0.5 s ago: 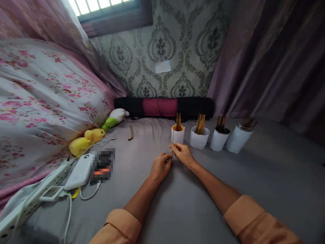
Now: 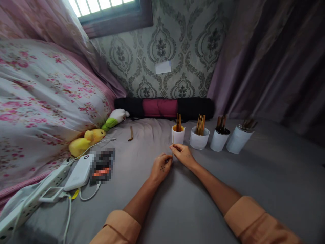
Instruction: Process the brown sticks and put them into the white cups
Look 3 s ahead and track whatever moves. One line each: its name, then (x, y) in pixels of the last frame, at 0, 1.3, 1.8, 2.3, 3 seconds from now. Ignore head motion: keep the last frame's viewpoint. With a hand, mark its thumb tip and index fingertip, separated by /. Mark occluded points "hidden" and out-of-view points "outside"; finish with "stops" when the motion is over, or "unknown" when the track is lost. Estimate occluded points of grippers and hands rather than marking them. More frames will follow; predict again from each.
thin brown-gold stick: (174, 141) (176, 141) (177, 141) (179, 140) (181, 142)
right hand: (171, 147)/(169, 149) (174, 146)/(170, 148) (174, 146)/(172, 148) (175, 146)/(172, 146) (182, 137)/(179, 140)

